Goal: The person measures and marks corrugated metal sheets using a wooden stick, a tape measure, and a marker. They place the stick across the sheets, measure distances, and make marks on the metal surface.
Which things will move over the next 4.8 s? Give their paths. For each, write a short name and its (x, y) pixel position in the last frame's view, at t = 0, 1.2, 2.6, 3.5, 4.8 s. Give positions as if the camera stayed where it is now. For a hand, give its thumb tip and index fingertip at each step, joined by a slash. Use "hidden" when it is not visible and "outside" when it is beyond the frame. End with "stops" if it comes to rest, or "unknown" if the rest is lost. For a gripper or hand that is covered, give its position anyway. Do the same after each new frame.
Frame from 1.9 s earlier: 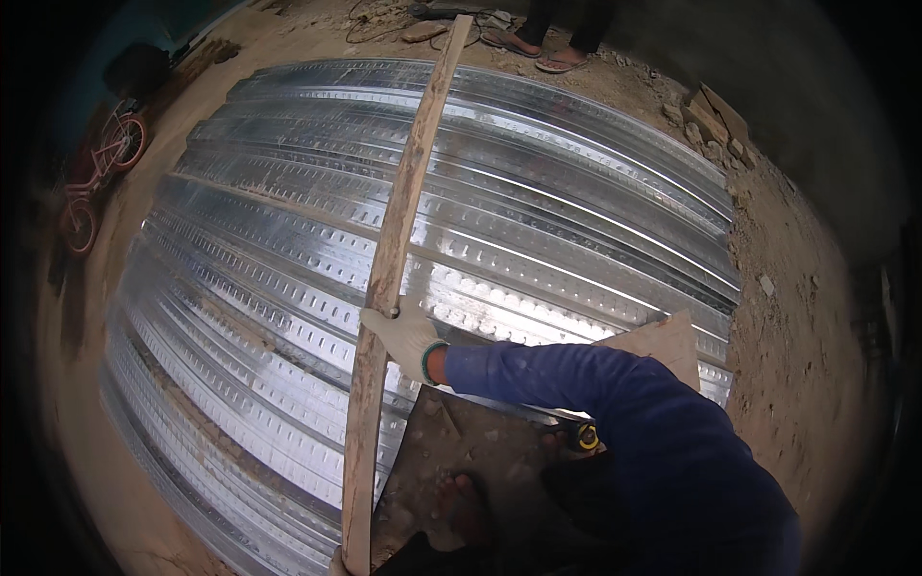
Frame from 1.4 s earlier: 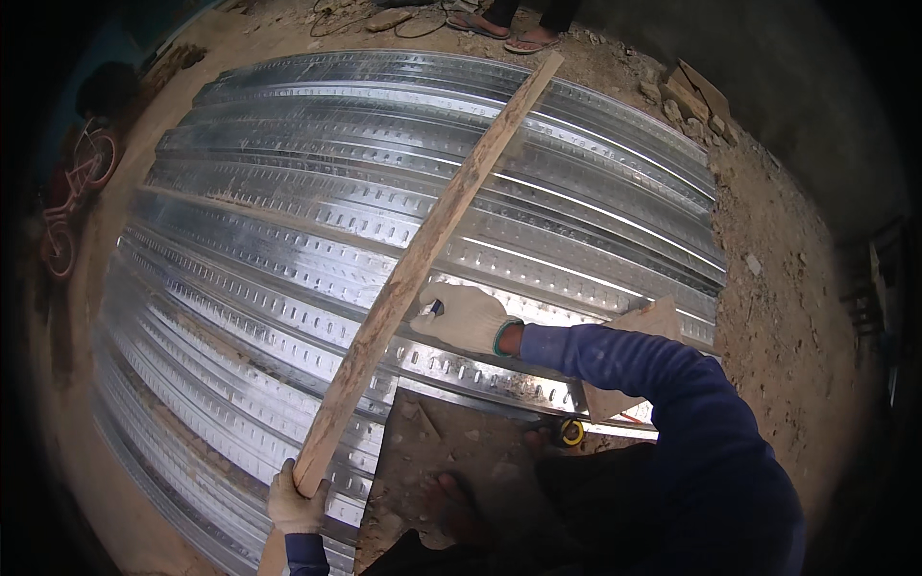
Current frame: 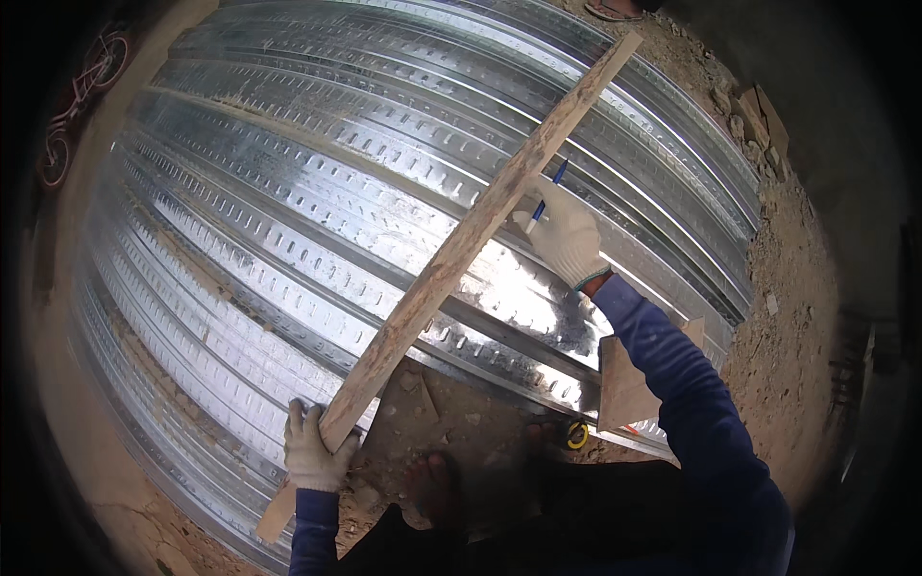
long wooden stick: (464, 245) (472, 212) (441, 285) (449, 273) (451, 246)
blue marker pen: (546, 197) (521, 195) (453, 328) (459, 323) (512, 240)
right hand: (521, 217)/(532, 186) (500, 188)/(512, 188) (460, 332)/(457, 323) (466, 327)/(461, 315) (511, 240)/(508, 237)

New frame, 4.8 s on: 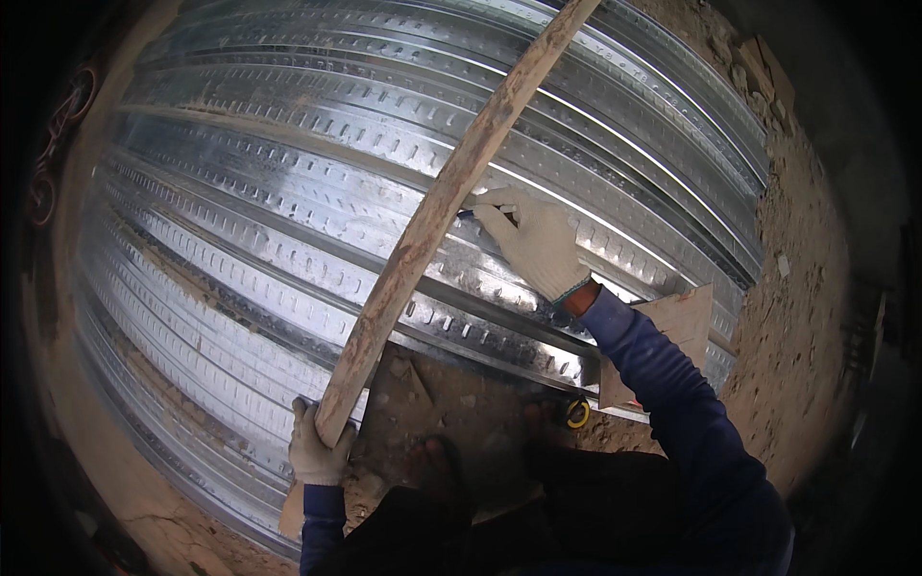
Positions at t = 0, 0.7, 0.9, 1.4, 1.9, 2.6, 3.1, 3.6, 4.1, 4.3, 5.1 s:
long wooden stick: (432, 219) (433, 211) (445, 191) (458, 178) (456, 184) (436, 213) (425, 223) (404, 235) stops
blue marker pen: (487, 212) (517, 169) (561, 137) (553, 103) (549, 97) (520, 132) (526, 123) (514, 139) (502, 155) (527, 116) (501, 148)
right hand: (485, 212)/(484, 208) (523, 168)/(521, 162) (561, 142)/(561, 132) (551, 111)/(557, 98) (545, 108)/(548, 96) (516, 137)/(518, 128) (517, 129)/(518, 120) (519, 117)/(525, 114) (487, 158)/(494, 159) (534, 105)/(534, 108) (486, 155)/(494, 150)

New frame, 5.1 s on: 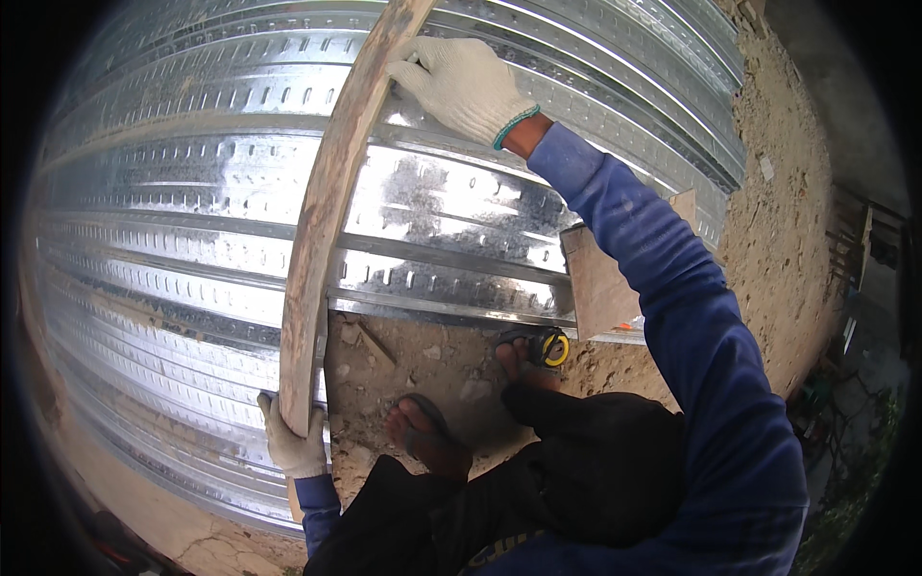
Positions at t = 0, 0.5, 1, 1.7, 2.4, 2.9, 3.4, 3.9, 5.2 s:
long wooden stick: (331, 180) (332, 198) (340, 198) (347, 187) (388, 93) (378, 106) (369, 123) (348, 151) (331, 225)
blue marker pen: (408, 62) (391, 113) (366, 190) (396, 130) outside outside outside (422, 36) (341, 280)
right hand: (388, 74)/(402, 66) (394, 82)/(412, 99) (383, 179)/(382, 170) (411, 121)/(414, 115) outside outside outside (418, 39)/(421, 30) (349, 285)/(342, 273)

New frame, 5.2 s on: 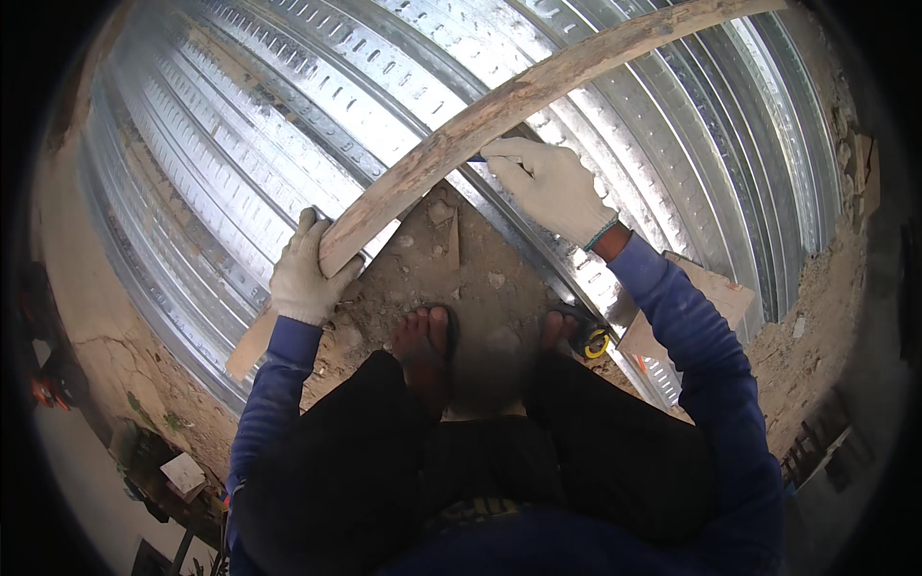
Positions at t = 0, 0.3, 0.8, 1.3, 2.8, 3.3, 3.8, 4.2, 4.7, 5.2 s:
long wooden stick: (487, 118) (482, 118) (475, 123) (489, 42) (756, 128) (710, 78) (653, 88) (648, 109) (649, 75) (627, 1)
blue marker pen: (490, 158) (487, 156) (519, 139) (605, 212) hidden hidden hidden hidden hidden hidden
left hand: (355, 263)/(325, 221) (354, 263)/(324, 220) (353, 262)/(324, 219) (270, 246)/(231, 188) (522, 120)/(503, 67) (510, 117)/(503, 69) (515, 106)/(502, 79) (526, 93)/(497, 74) (530, 78)/(503, 75) (515, 11)/outside
right hand: (499, 165)/(490, 156) (499, 163)/(494, 148) (519, 147)/(519, 133) (618, 119)/(584, 130) (779, 198)/(762, 184) (755, 143)/(730, 126) (763, 268)/(776, 253) (739, 297)/(764, 276) (756, 279)/(767, 274) (746, 149)/(733, 144)

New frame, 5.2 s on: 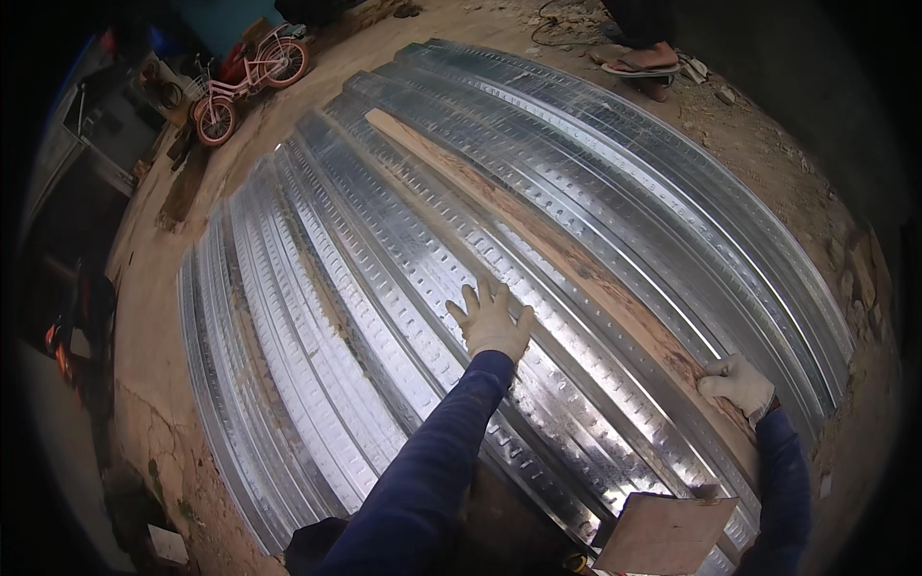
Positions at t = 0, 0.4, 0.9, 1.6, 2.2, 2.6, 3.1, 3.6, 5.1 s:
long wooden stick: (605, 288) (526, 244) (489, 164) (486, 147) (481, 129) (488, 132) (511, 145) (548, 134) (540, 166)
right hand: (701, 391)/(698, 385) (615, 325)/(615, 330) (548, 208)/(554, 219) (634, 300)/(658, 269) (615, 255)/(633, 234) (631, 279)/(650, 256) (653, 301)/(672, 276) (694, 264)/(708, 238) (672, 297)/(689, 274)

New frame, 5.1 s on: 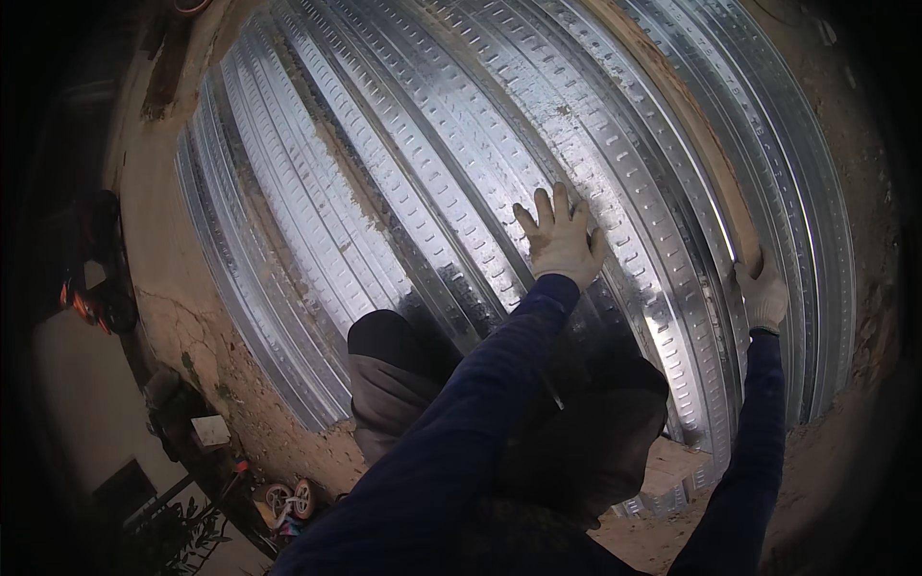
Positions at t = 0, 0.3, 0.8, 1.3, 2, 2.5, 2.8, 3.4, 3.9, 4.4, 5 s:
long wooden stick: (641, 50) (696, 120) (717, 174) (629, 36) outside (602, 7) (605, 8) (598, 2) (600, 5) (652, 56) (601, 6)
blue marker pen: hidden hidden hidden hidden hidden (727, 183) (671, 104) (712, 169) (751, 275) (737, 210) (746, 270)
left hand: (599, 233)/(579, 203) (602, 232)/(586, 205) (597, 240)/(597, 199) (625, 89)/(617, 38) (664, 71)/(642, 33) (653, 69)/(636, 28) (654, 73)/(640, 30) (656, 69)/(640, 28) (651, 67)/(637, 25) (660, 66)/(635, 24) (652, 64)/(637, 21)
right hand: (740, 264)/(761, 247) (743, 269)/(769, 252) (741, 268)/(765, 247) (737, 277)/(758, 260) (782, 256)/(779, 264) (737, 182)/(729, 188) (667, 108)/(672, 100) (710, 168)/(717, 173) (747, 266)/(750, 269) (721, 202)/(729, 203) (742, 270)/(747, 263)

